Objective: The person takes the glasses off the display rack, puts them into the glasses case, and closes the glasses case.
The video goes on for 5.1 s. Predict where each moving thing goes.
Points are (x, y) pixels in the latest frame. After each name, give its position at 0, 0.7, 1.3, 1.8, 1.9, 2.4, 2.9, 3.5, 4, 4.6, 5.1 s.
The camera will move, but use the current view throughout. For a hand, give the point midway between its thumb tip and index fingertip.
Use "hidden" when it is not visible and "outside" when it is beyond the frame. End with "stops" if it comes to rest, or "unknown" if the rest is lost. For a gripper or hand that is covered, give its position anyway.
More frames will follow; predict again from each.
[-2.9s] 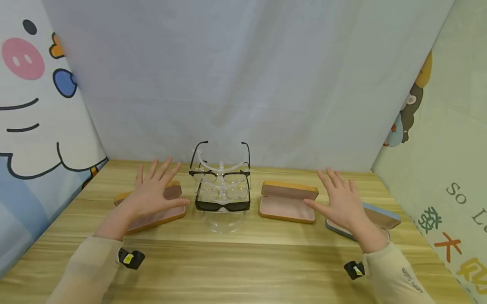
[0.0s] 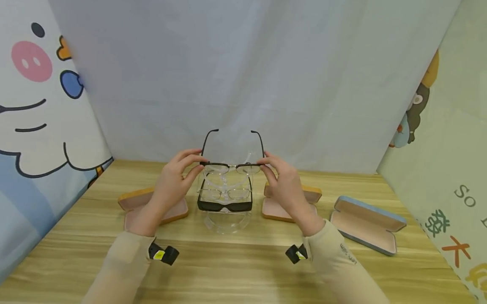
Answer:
black half-rim glasses: (232, 166) (250, 166) (266, 168) (274, 171) (275, 172) (287, 179) (299, 185) (319, 196) (331, 205) (348, 216) (356, 223)
left hand: (206, 164) (223, 163) (240, 164) (245, 168) (247, 169) (259, 174) (270, 179) (289, 187) (299, 194) (313, 202) (323, 207)
right hand: (255, 165) (274, 164) (289, 164) (294, 166) (296, 167) (307, 175) (321, 181) (340, 193) (348, 204) (361, 213) (370, 220)

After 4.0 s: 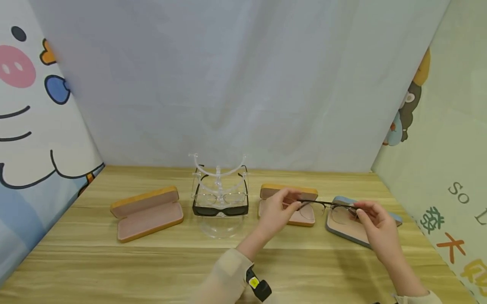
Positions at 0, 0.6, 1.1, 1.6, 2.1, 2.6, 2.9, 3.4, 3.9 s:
black half-rim glasses: (328, 206) (344, 216) (353, 222) (362, 225) stops
left hand: (296, 195) (310, 203) (319, 208) (329, 209) (329, 213) (327, 213) (327, 213) (331, 202) (332, 202)
right hand: (345, 205) (358, 213) (367, 219) (373, 226) (376, 227) (376, 227) (383, 225) (385, 213) (383, 216)

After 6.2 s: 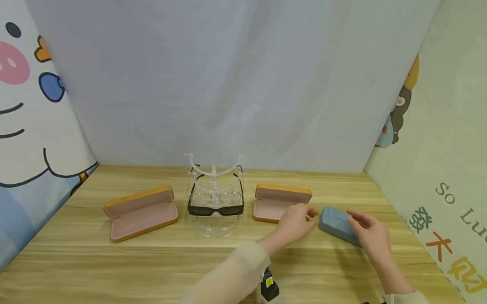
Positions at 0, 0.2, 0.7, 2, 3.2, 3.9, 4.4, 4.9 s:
thin metal-frame glasses: (215, 194) (215, 194) (215, 194) (215, 194) (215, 190) (225, 188) (232, 187) (240, 185)
left hand: (311, 214) (299, 211) (275, 205) (196, 188) (189, 190) (197, 190) (198, 192) (202, 189)
right hand: (339, 209) (329, 205) (300, 194) (244, 192) (234, 188) (248, 185) (256, 182) (266, 180)

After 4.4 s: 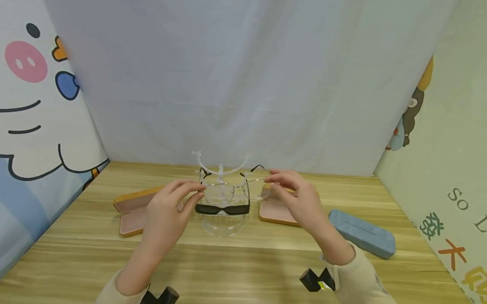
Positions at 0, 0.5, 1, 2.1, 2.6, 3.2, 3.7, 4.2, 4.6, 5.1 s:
thin metal-frame glasses: (239, 186) (247, 185) (261, 184) (278, 178) (287, 180) (296, 187) (298, 193) (293, 200) (290, 204) (289, 208)
left hand: (205, 190) (209, 187) (230, 179) (247, 171) (258, 175) (268, 181) (270, 185) (270, 194) (266, 199) (267, 203)
right hand: (263, 181) (273, 180) (287, 182) (300, 179) (308, 181) (314, 187) (316, 192) (309, 199) (305, 203) (303, 203)

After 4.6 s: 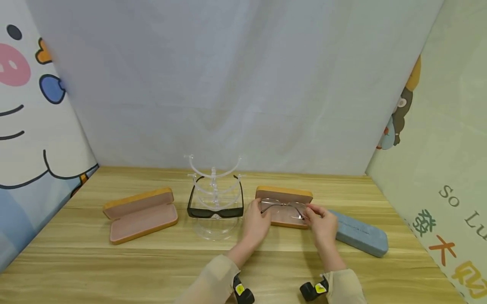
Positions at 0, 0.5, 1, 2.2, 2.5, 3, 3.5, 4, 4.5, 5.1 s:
thin metal-frame glasses: (285, 205) (283, 209) (282, 211) (283, 217) (283, 217) (283, 217) (283, 217) hidden hidden hidden
left hand: (261, 201) (261, 205) (262, 208) (260, 195) (261, 193) (260, 195) (261, 199) (260, 203) (259, 205) (252, 217)
right hand: (299, 203) (297, 204) (294, 206) (300, 196) (300, 199) (299, 203) (299, 206) (298, 211) (297, 210) (282, 208)

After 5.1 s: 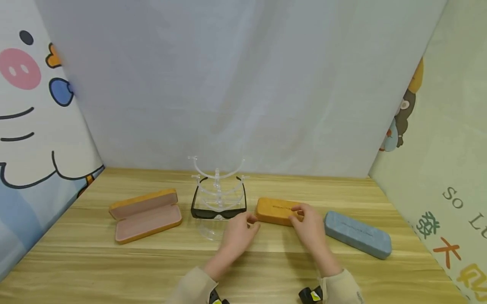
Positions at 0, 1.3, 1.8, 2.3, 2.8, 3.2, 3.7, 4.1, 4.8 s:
black sunglasses: (219, 214) (219, 214) (219, 213) (220, 213) (225, 207) (230, 204) (229, 199) (229, 195) (231, 193)
left hand: (255, 218) (197, 199) (198, 200) (200, 199) (198, 197) (201, 197) (198, 194) (196, 192) (191, 186)
right hand: (285, 209) (242, 203) (243, 205) (243, 203) (248, 199) (253, 194) (255, 192) (257, 189) (265, 184)

